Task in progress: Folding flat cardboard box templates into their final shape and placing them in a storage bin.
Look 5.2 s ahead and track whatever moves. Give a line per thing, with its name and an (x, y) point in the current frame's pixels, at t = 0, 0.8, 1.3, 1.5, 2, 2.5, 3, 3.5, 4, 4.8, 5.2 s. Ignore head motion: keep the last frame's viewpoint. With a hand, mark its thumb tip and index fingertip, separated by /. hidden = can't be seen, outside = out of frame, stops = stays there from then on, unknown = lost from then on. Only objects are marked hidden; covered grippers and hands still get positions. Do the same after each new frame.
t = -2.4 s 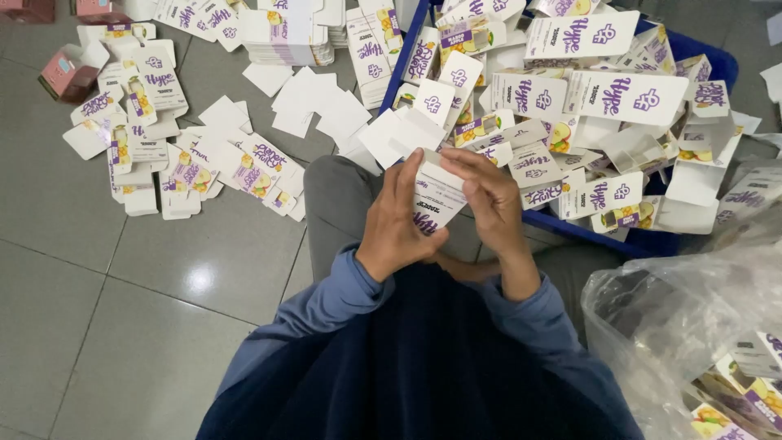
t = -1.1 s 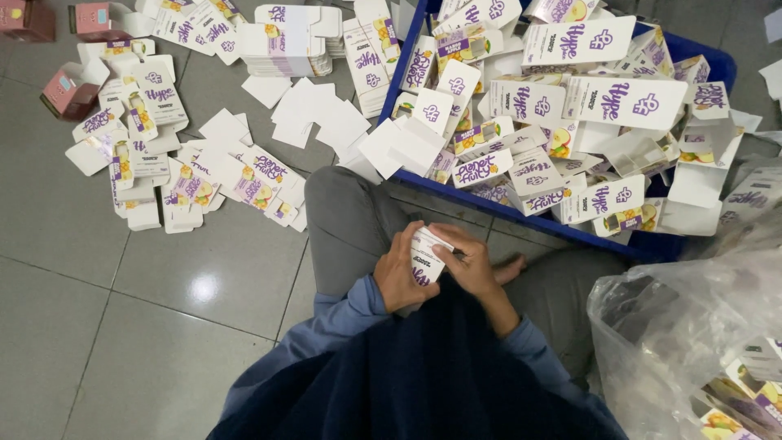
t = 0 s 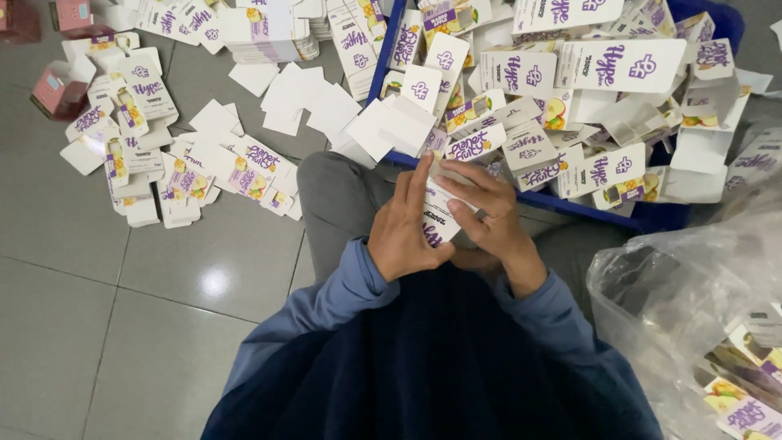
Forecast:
white and purple Hype carton: (441, 210) (375, 182) (382, 152) (397, 153) (407, 158) (418, 170) (408, 179) (769, 144) (640, 159) (623, 187) (623, 187)
folded white paper insert: (407, 123) (406, 117) (461, 102) (442, 159) hidden hidden hidden hidden hidden hidden hidden
left hand: (449, 242)/(427, 149) (352, 161)/(382, 166) (356, 140)/(386, 148) (370, 139)/(400, 147) (383, 139)/(409, 154) (395, 140)/(419, 157) (386, 149)/(412, 165) (392, 211)/(419, 220) (397, 207)/(419, 218) (383, 208)/(409, 210) (263, 172)/(227, 195)
right hand: (449, 201)/(436, 178) (401, 150)/(419, 101) (468, 111)/(471, 88) (454, 159)/(450, 143) (413, 177)/(409, 155) (428, 192)/(435, 192) (401, 211)/(410, 191) (733, 168)/outside (608, 156)/(645, 147) (368, 154)/(391, 109) (378, 157)/(405, 110)

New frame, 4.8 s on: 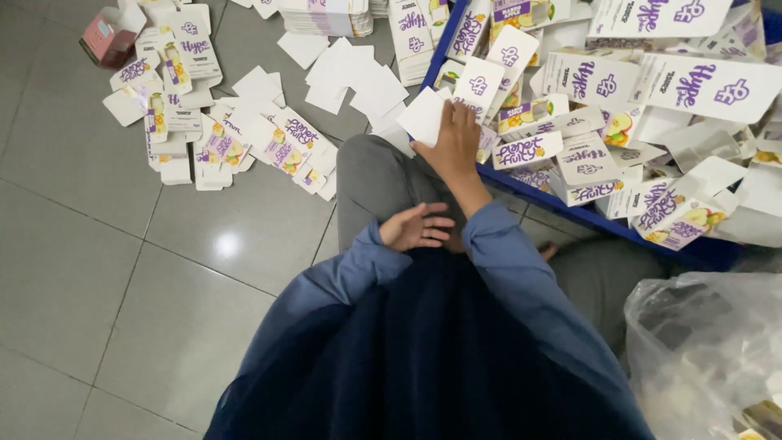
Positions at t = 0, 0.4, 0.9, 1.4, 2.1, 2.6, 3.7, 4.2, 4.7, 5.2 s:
white and purple Hype carton: (291, 144) (296, 144) (285, 135) (359, 157) (531, 236) (538, 217) (448, 144) (312, 137) (313, 160) (313, 160)
white paper insert card: (424, 117) (441, 126) (473, 125) (544, 174) (640, 223) (630, 213) (604, 214) (552, 220) (494, 188) (556, 193)
left hand: (422, 202)/(446, 206) (301, 147)/(263, 164) (315, 137)/(254, 154) (379, 183)/(373, 170) (468, 249)/(513, 236) (487, 227)/(516, 217) (468, 178)/(429, 124) (373, 139)/(325, 117) (496, 182)/(498, 183) (517, 185)/(540, 175)
right hand: (414, 144)/(447, 100) (426, 150)/(465, 105) (443, 157)/(502, 110) (569, 203)/(520, 147) (658, 260)/(647, 168) (601, 213)/(644, 176) (617, 228)/(639, 204) (570, 224)/(583, 212) (520, 205)/(517, 197) (549, 203)/(562, 195)

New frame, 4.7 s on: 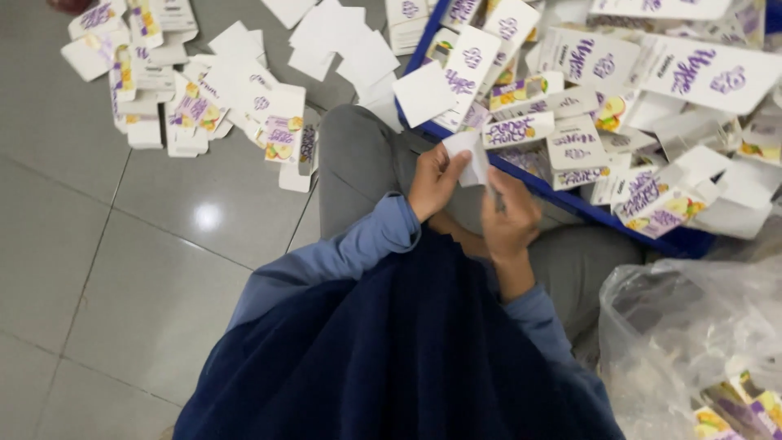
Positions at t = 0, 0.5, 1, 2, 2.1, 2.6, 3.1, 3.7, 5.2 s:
white and purple Hype carton: (279, 122) (279, 122) (279, 122) (281, 115) (276, 111) (376, 149) (572, 135) (541, 187) (522, 207)
white paper insert card: (466, 158) (524, 164) (497, 164) (487, 190) (472, 199) (466, 92) stops
left hand: (469, 154)/(472, 156) (488, 156)/(512, 147) (494, 153)/(493, 150) (322, 146)/(269, 121) (306, 138)/(262, 119) (339, 120)/(373, 124) (462, 166)/(468, 179) (522, 201)/(541, 126) (528, 184)/(505, 127)
right hand: (491, 178)/(488, 169) (521, 177)/(533, 170) (499, 188)/(510, 175) (499, 197)/(501, 185) (487, 201)/(486, 188) (476, 116)/(498, 81) (535, 168)/(622, 117) (557, 181)/(565, 156) (541, 170)/(548, 158)

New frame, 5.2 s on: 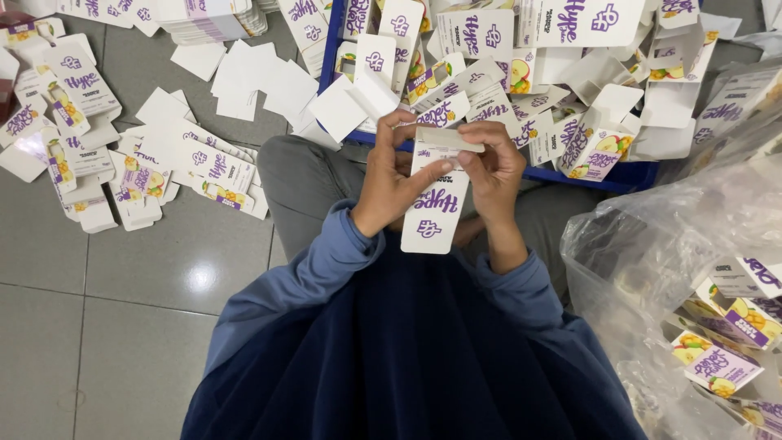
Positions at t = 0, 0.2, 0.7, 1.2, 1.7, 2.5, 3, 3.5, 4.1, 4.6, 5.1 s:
white and purple Hype carton: (437, 189) (436, 183) (438, 177) (437, 179) (440, 186) (432, 192) (420, 188) (355, 193) (334, 146) (352, 143) (351, 140)
white paper insert card: (374, 95) (374, 95) (374, 95) (374, 95) (374, 95) (374, 95) (374, 95) (374, 95) (385, 81) hidden hidden
left hand: (448, 166)/(412, 119) (469, 206)/(398, 102) (451, 203)/(408, 107) (448, 207)/(405, 110) (447, 214)/(405, 115) (438, 217)/(408, 124) (428, 212)/(392, 114) (341, 171)/(335, 159) (310, 137)/(335, 139) (338, 133)/(362, 140) (338, 136)/(362, 143)
right hand: (459, 149)/(464, 137) (463, 140)/(466, 131) (468, 142)/(462, 130) (466, 150)/(463, 137) (455, 176)/(456, 151) (435, 179)/(435, 153) (417, 175)/(409, 153) (382, 135)/(401, 97) (404, 104)/(415, 66) (363, 157)/(353, 158) (371, 144)/(368, 149)

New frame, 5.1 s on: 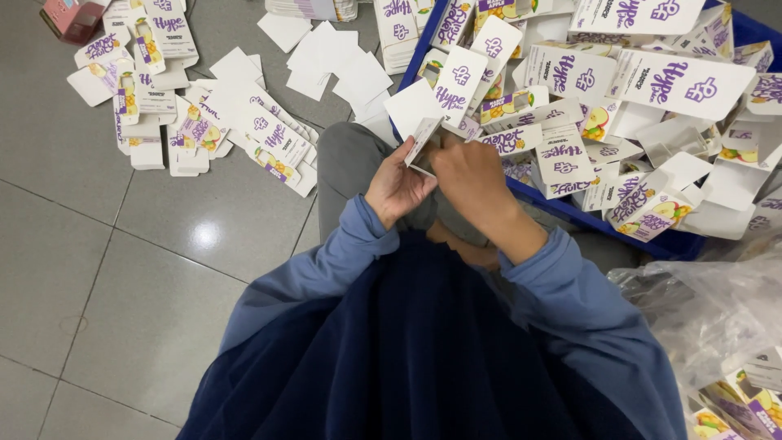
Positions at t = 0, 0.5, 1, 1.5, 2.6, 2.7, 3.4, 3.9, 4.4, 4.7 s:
white and purple Hype carton: (425, 144) (429, 141) (421, 155) (623, 0) (546, 38) stops
white and purple Hype carton: (274, 141) (274, 141) (274, 141) (274, 141) (279, 134) (272, 132) (495, 156) (505, 169) (490, 177) (486, 168)
left hand: (408, 137)/(428, 148) (408, 131)/(431, 143) (400, 142)/(415, 153) (389, 190)/(422, 196) (295, 142)/(249, 158) (283, 146)/(245, 152) (505, 189)/(471, 123) (506, 171)/(492, 182) (490, 156)/(500, 176) (456, 132)/(490, 177)
right hand: (447, 153)/(441, 157) (444, 149)/(445, 154) (406, 201)/(423, 176) (608, 35)/(630, 29) (512, 222)/(526, 198) (513, 221)/(528, 196) (439, 206)/(555, 131) (482, 202)/(499, 172) (510, 189)/(571, 145) (522, 186)/(535, 175)

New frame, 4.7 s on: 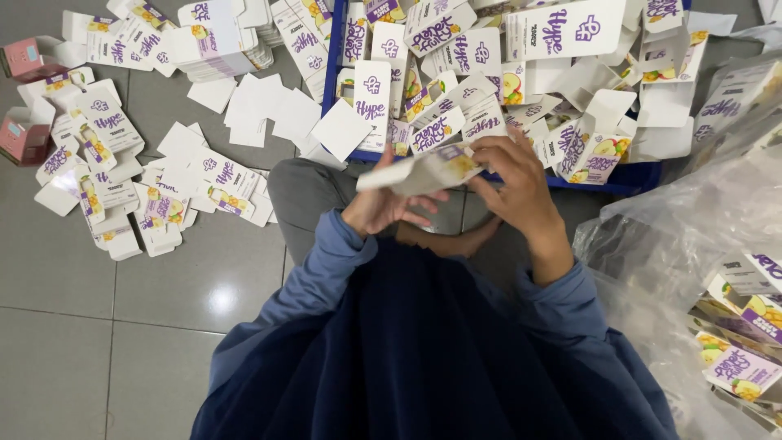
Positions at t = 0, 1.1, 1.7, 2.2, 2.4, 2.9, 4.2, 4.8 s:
white paper insert card: (341, 130) (341, 130) (341, 130) (341, 130) (341, 130) (341, 130) (380, 133) (365, 160)
white and purple Hype carton: (430, 167) (433, 211) (439, 198) (440, 196) (438, 196) (415, 197) (296, 200) (295, 198)
left hand: (389, 144)/(437, 174) (433, 198)/(430, 165) (453, 221)/(421, 141) (455, 224)/(425, 147) (453, 219)/(420, 142) (438, 224)/(401, 150) (295, 187)/(328, 174) (274, 185)/(264, 185)
right hand: (463, 175)/(470, 161) (454, 188)/(466, 181) (464, 170)/(457, 154) (460, 168)/(463, 157) (471, 169)/(457, 158) (436, 188)/(428, 165) (405, 135)/(418, 102) (381, 151)/(378, 135)

